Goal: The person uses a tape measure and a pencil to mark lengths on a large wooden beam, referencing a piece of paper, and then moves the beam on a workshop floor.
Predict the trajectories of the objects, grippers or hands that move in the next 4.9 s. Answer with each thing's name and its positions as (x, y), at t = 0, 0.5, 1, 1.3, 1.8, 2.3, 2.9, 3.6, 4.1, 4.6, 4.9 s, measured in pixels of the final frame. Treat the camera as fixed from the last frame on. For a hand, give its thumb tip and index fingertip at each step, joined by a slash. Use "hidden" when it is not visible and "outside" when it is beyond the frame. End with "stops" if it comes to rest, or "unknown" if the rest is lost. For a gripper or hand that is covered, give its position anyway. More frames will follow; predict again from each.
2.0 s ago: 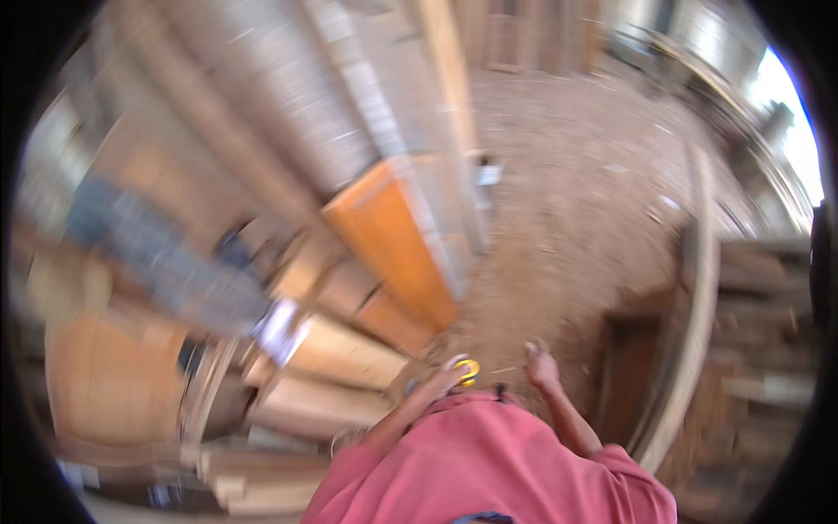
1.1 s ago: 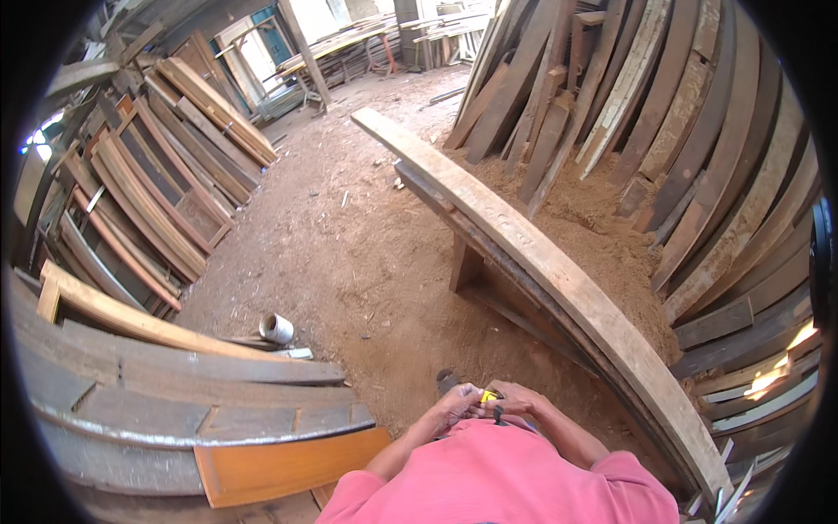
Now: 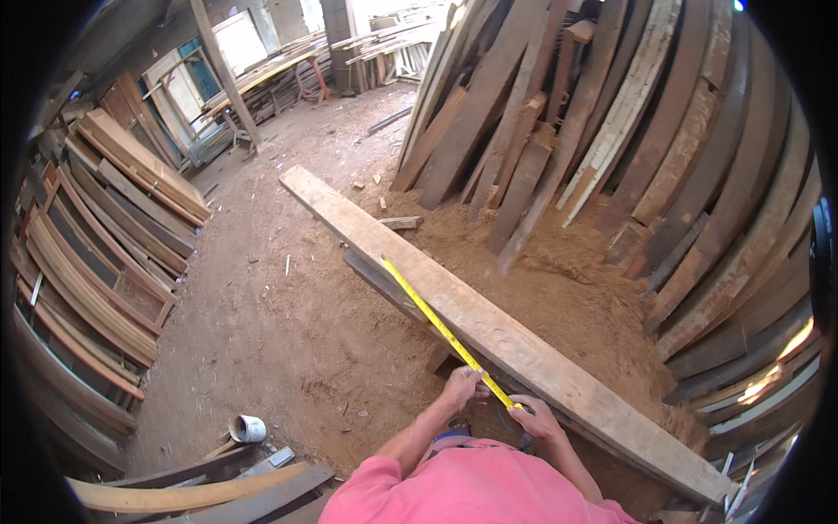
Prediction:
yellow and black tape measure: (519, 410) (531, 412) (536, 414) (527, 404) (547, 403) (611, 421) (674, 450) (686, 457) (691, 465) (684, 458) (678, 454)
dark pencil: hidden hidden hidden hidden hidden (624, 404) (683, 437) (693, 444) (700, 454) (688, 450) (683, 458)
left hand: (477, 366)/(482, 373) (457, 330)/(458, 334) (396, 272)/(401, 281) (394, 273)/(399, 280) (434, 283)/(435, 287) (525, 371)/(513, 349) (554, 389)/(538, 363) (589, 400)/(578, 379) (640, 431)/(637, 428) stops
right hand: (512, 414)/(512, 403) (525, 411)/(523, 405) (531, 414)/(531, 407) (523, 402)/(524, 395) (539, 400)/(542, 393) (606, 424)/(613, 410) (671, 453)/(678, 440) (682, 461)/(688, 449) (689, 471)/(697, 458) (678, 465)/(685, 453) (683, 454)/(684, 449)

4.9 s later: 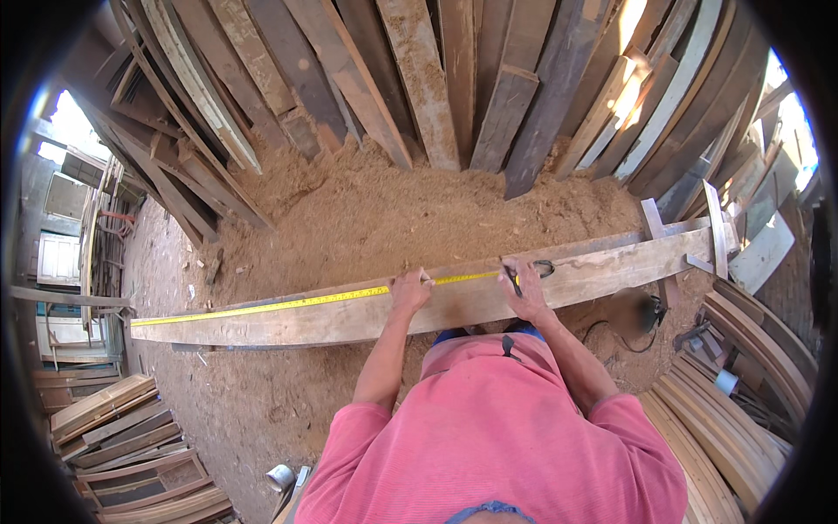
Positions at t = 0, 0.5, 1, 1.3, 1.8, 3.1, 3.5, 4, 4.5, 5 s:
yellow and black tape measure: (512, 274) (512, 276) (510, 277) (497, 282) (482, 281) (498, 278) stops
dark pencil: (513, 280) (497, 269) (515, 279) (515, 289) (483, 283) (494, 286) (495, 286) (505, 281) stops
left hand: (433, 283)/(426, 282) (432, 284)/(425, 282) (435, 282)/(427, 281) (433, 282)/(426, 282) (430, 282)/(424, 281) (435, 284)/(427, 283) (435, 283)/(427, 282) (437, 283)/(429, 282) (418, 294)/(389, 274) (385, 312)/(356, 302)
right hand: (503, 277)/(506, 268) (496, 282)/(501, 280) (509, 284)/(507, 272) (501, 285)/(505, 273) (479, 289)/(484, 269) (487, 287)/(488, 281) (488, 286)/(490, 284) (489, 283)/(487, 275) (506, 287)/(494, 270) (505, 286)/(491, 268)

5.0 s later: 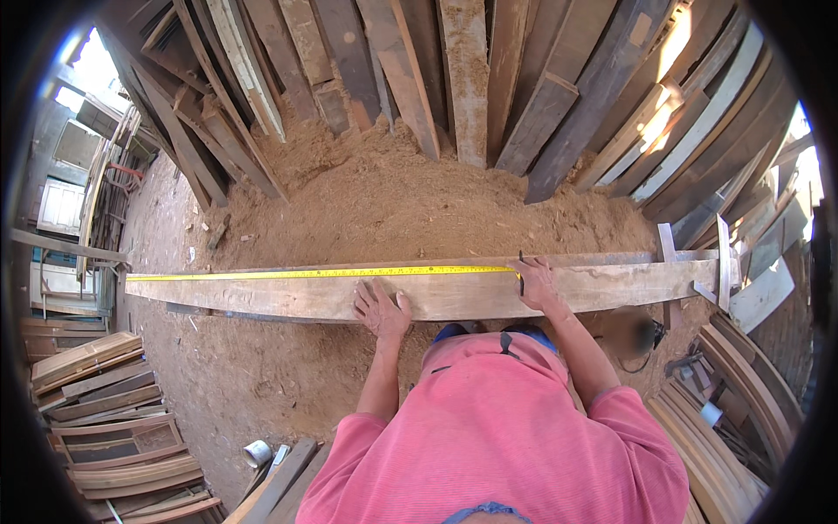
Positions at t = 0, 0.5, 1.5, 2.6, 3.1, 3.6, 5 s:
yellow and black tape measure: (520, 271) (522, 273) (521, 272) (521, 273) (527, 274) (546, 273) (552, 274)
dark pencil: (521, 272) (519, 272) (520, 272) (520, 272) (529, 271) (548, 272) (555, 280)
left hand: (400, 295)/(371, 280) (398, 295)/(370, 279) (399, 295)/(370, 279) (399, 295)/(370, 278) (398, 295)/(371, 279) (396, 295)/(369, 279) (457, 271)/(449, 270)
right hand: (523, 283)/(513, 264) (523, 283)/(513, 264) (523, 283)/(513, 264) (523, 283)/(513, 264) (529, 282)/(519, 264) (548, 282)/(540, 263) (549, 280)/(549, 274)

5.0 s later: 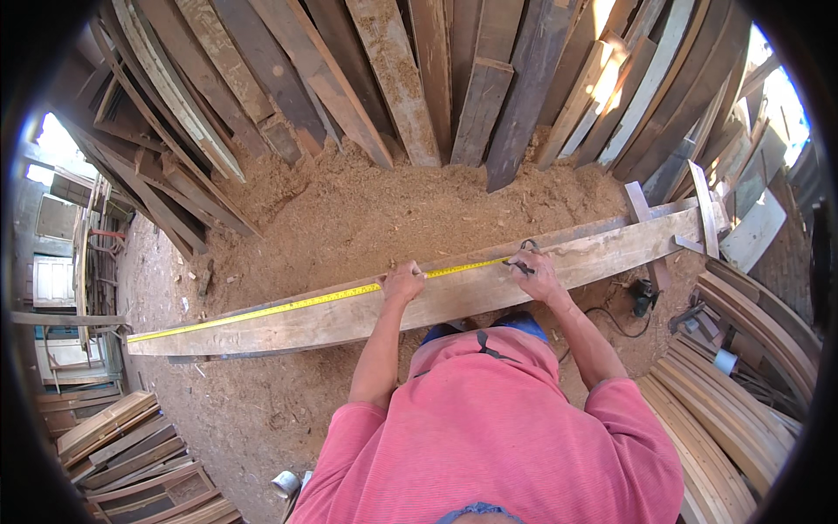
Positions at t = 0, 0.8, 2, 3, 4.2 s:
yellow and black tape measure: (519, 262) (520, 263) (487, 288) (444, 328) (497, 315)
left hand: (424, 277)/(417, 276) (425, 277)/(418, 276) (417, 293)/(410, 290) (339, 349)/(333, 331) (417, 314)/(412, 311)
right hand: (515, 269)/(514, 263) (515, 268)/(514, 265) (492, 302)/(484, 283) (441, 339)/(431, 326) (494, 326)/(490, 315)

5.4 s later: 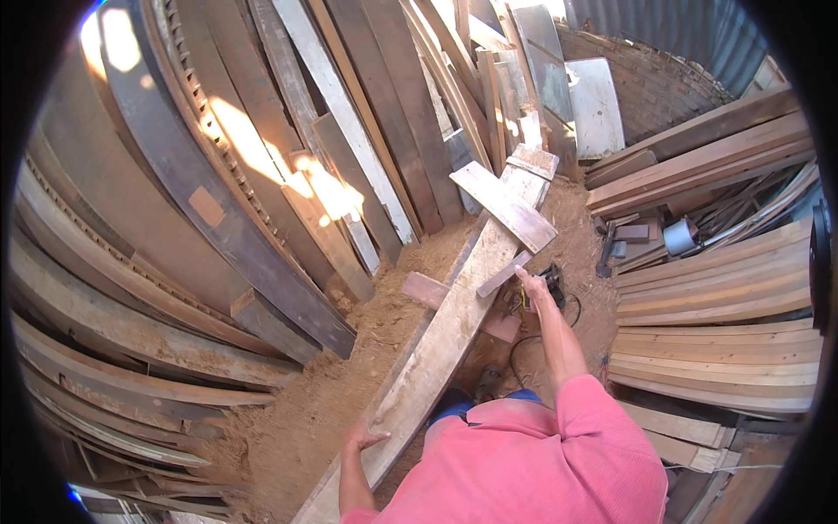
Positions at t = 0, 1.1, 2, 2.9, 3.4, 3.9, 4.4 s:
yellow and black tape measure: (528, 299) (571, 299) (576, 398) (615, 352) (534, 340) (424, 417) (395, 421)
dark pencil: hidden hidden hidden hidden hidden (412, 396) (373, 411)
wooden try square: (504, 214) (570, 220) (588, 364) (621, 296) (454, 284) (337, 423) (301, 462)
left hand: (390, 439)/(373, 417) (399, 423)/(380, 407) (406, 422)/(372, 387) (426, 422)/(393, 400) (440, 420)/(407, 400) (435, 429)/(417, 407) (383, 458)/(370, 457)
right hand: (516, 268)/(528, 279) (589, 275)/(580, 274) (592, 376)/(588, 382) (628, 328)/(620, 332) (527, 311)/(519, 310) (401, 409)/(404, 408) (367, 428)/(370, 424)

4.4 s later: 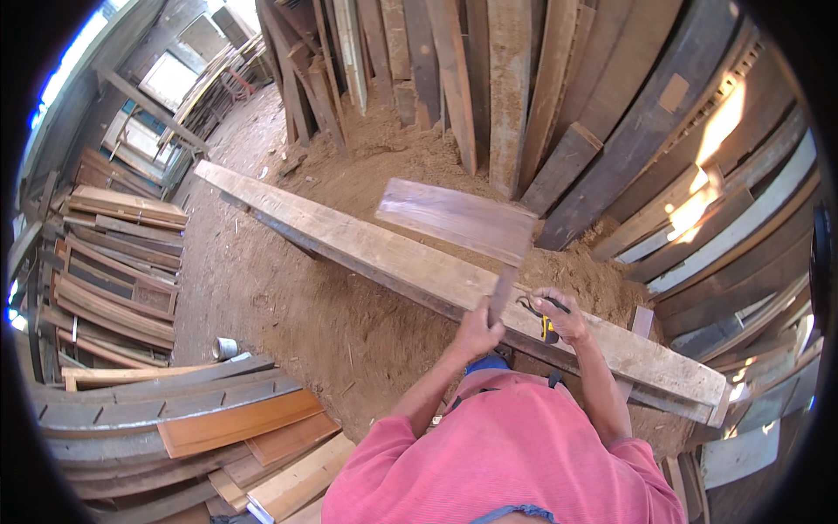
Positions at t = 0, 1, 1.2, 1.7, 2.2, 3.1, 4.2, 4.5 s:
yellow and black tape measure: (549, 329) (548, 353) (533, 349) (485, 377) (455, 408) (400, 375) (322, 383) (310, 387)
dark pencil: (557, 304) (539, 328) (536, 332) (489, 369) hidden hidden hidden hidden
wooden try square: (461, 225) (357, 231) (352, 233) (352, 233) (352, 233) (352, 233) hidden hidden
left hand: (497, 320)/(489, 303) (404, 282)/(381, 268) (459, 313)/(456, 311) (470, 379)/(471, 381) (399, 465)/(404, 464) (350, 449)/(350, 447) (285, 521)/outside (289, 523)/outside
right hand: (539, 301)/(535, 301) (547, 333)/(541, 331) (521, 337)/(522, 328) (485, 387)/(477, 373) (455, 415)/(447, 411) (408, 374)/(409, 371) (319, 381)/(323, 380) (311, 386)/(313, 387)

